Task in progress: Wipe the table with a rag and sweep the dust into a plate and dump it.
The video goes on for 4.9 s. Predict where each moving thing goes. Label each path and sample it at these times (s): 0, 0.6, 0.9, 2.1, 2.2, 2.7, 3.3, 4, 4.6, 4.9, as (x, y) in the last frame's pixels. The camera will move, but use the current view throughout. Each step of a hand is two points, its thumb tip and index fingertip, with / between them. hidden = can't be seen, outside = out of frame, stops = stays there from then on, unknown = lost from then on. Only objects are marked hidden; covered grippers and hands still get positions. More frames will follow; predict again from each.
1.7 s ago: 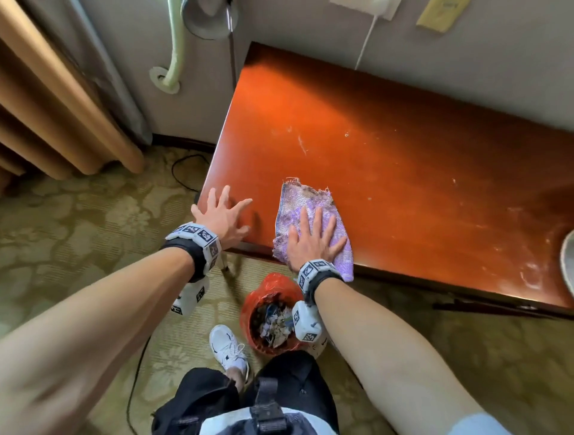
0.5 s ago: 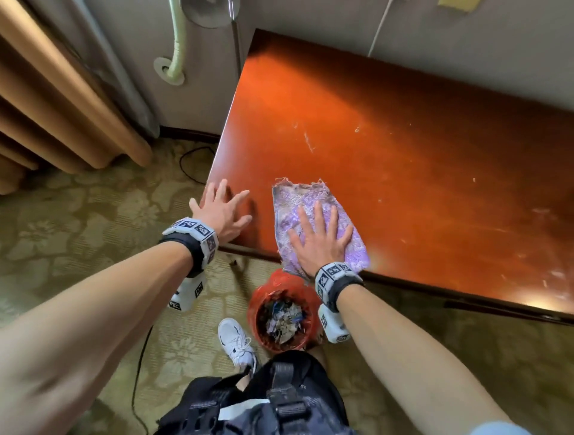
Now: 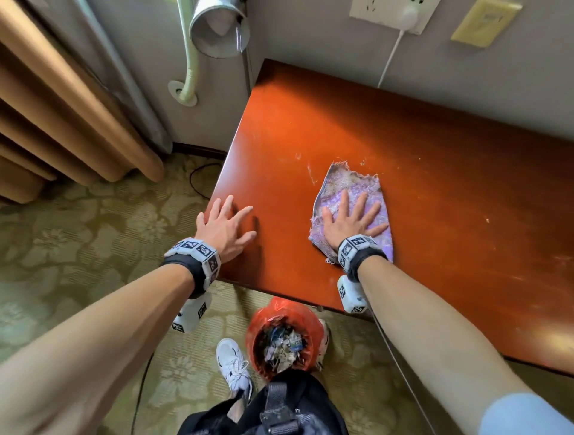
purple patterned rag: (351, 212) (329, 217) (414, 209) (392, 183) (387, 181) (257, 209) (293, 252) (497, 243) (463, 198) (404, 178)
left hand: (252, 229)/(249, 204) (267, 234)/(257, 208) (283, 228)/(276, 197) (266, 212)/(255, 187) (255, 216)/(244, 190) (193, 235)/(182, 211) (239, 224)/(234, 198) (396, 226)/(384, 186) (375, 227)/(367, 179) (350, 225)/(338, 173)
right hand: (323, 208)/(343, 191) (308, 221)/(318, 198) (386, 209)/(403, 193) (365, 182)/(379, 165) (361, 180)/(376, 164) (229, 219)/(238, 192) (269, 258)/(281, 231) (473, 233)/(492, 223) (440, 187)/(459, 179) (385, 180)/(391, 159)

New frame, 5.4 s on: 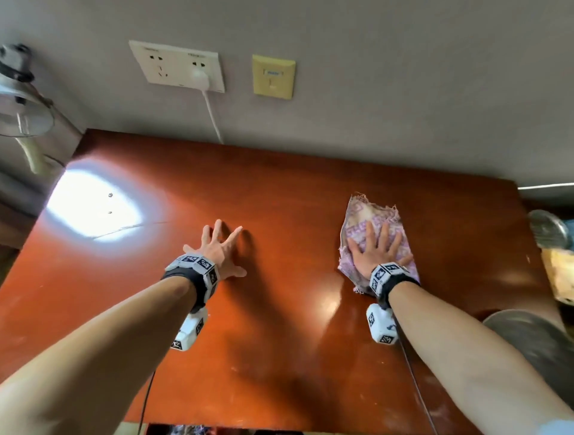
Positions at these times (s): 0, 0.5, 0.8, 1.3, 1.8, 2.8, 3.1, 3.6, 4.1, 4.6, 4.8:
purple patterned rag: (375, 242) (352, 210) (311, 198) (210, 240) (247, 350) (403, 282) (420, 259) (463, 229) (468, 239) (427, 284) (407, 313)
left hand: (245, 274)/(242, 226) (216, 265)/(207, 224) (182, 285)/(166, 246) (131, 329)/(113, 290) (174, 373)/(172, 324) (341, 322)/(334, 272) (360, 300)/(357, 252) (390, 281)/(382, 234) (392, 282)/(382, 237) (359, 324)/(359, 280) (337, 351)/(340, 306)
right hand: (348, 238)/(367, 223) (325, 208)/(345, 195) (284, 200)/(304, 184) (181, 260)/(195, 225) (213, 365)/(235, 322) (375, 282)/(392, 260) (390, 258)/(403, 237) (438, 227)/(457, 214) (439, 234)/(463, 227) (398, 279)/(422, 267) (376, 309)/(402, 293)

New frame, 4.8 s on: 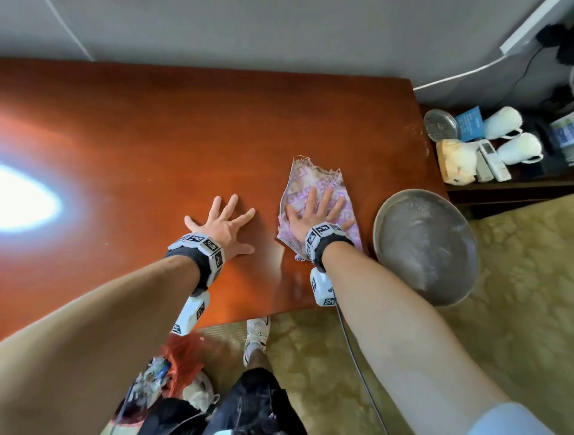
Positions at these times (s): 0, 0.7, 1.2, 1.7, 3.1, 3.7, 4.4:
purple patterned rag: (317, 206) (316, 274) (299, 263) (199, 296) (107, 308) (87, 333) (77, 310)
left hand: (254, 250)/(253, 211) (244, 285)/(247, 239) (197, 310)/(185, 252) (117, 342)/(99, 283) (32, 326)/(20, 293) (13, 352)/(4, 312) outside
right hand: (288, 207)/(312, 191) (286, 276)/(307, 249) (267, 265)/(293, 241) (162, 313)/(184, 272) (80, 341)/(82, 301) (73, 365)/(46, 333) (47, 331)/(42, 298)

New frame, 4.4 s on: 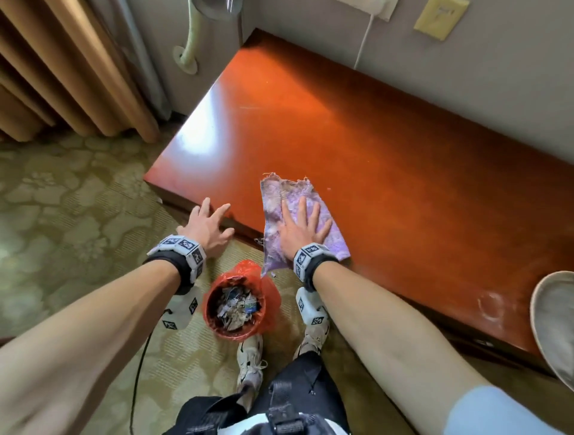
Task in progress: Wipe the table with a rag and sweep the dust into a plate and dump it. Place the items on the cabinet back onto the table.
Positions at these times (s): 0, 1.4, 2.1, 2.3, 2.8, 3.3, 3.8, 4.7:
purple patterned rag: (298, 221) (503, 312) outside outside outside outside outside outside
left hand: (231, 228)/(226, 203) (452, 264)/(460, 230) outside outside outside outside outside outside
right hand: (279, 223)/(283, 202) (528, 302)/(516, 303) outside outside outside outside outside outside

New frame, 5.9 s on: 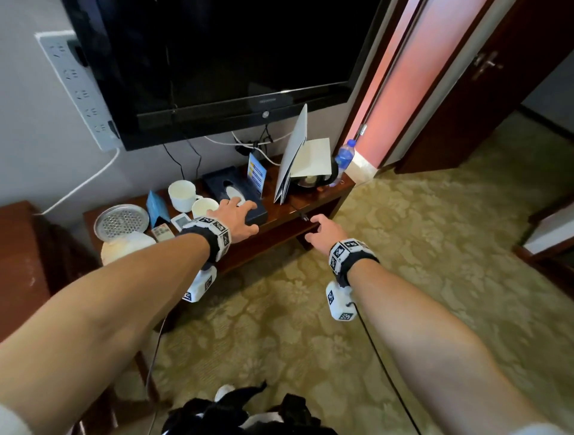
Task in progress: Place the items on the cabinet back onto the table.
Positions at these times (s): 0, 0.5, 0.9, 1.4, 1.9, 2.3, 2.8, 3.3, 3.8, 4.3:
steel kettle with black handle: (314, 178) (314, 178) (314, 178) (314, 178) (314, 178) (314, 178) (314, 178) (314, 178) (308, 163) (307, 165)
left hand: (257, 226)/(254, 204) (290, 198)/(284, 179) (310, 179)/(298, 158) (306, 175)/(291, 146) (307, 163)/(297, 137) (303, 158)/(298, 136) (307, 151)/(298, 135) (306, 151)/(298, 133) (307, 148)/(294, 139) (305, 146)/(290, 139)
right hand: (308, 233)/(312, 218) (328, 194)/(329, 183) (335, 176)/(335, 168) (321, 158)/(330, 153) (313, 124)/(305, 135) (313, 129)/(307, 134) (312, 132)/(306, 140) (323, 165)/(325, 156) (323, 166)/(327, 164) (320, 169)/(327, 166)

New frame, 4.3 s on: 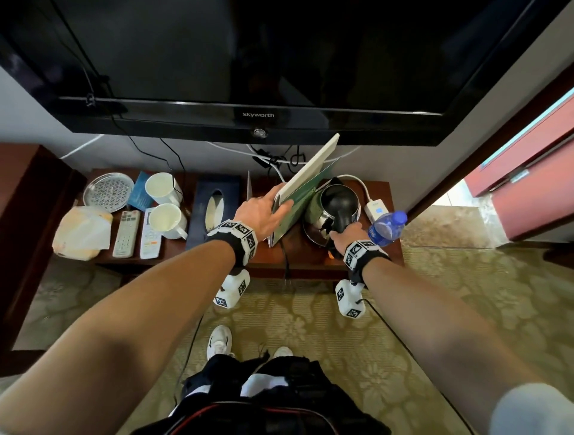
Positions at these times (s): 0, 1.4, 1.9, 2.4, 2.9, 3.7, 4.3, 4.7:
stack of green and white booklets: (303, 188) (269, 199) (138, 215) outside outside outside outside outside
steel kettle with black handle: (332, 213) (310, 211) (215, 209) (52, 240) outside outside outside outside
left hand: (291, 200)/(283, 179) (249, 202)/(245, 194) (57, 244)/(77, 253) outside outside outside outside outside
right hand: (333, 232)/(353, 230) (313, 231)/(331, 227) (193, 244)/(221, 234) outside/(24, 267) outside outside outside outside

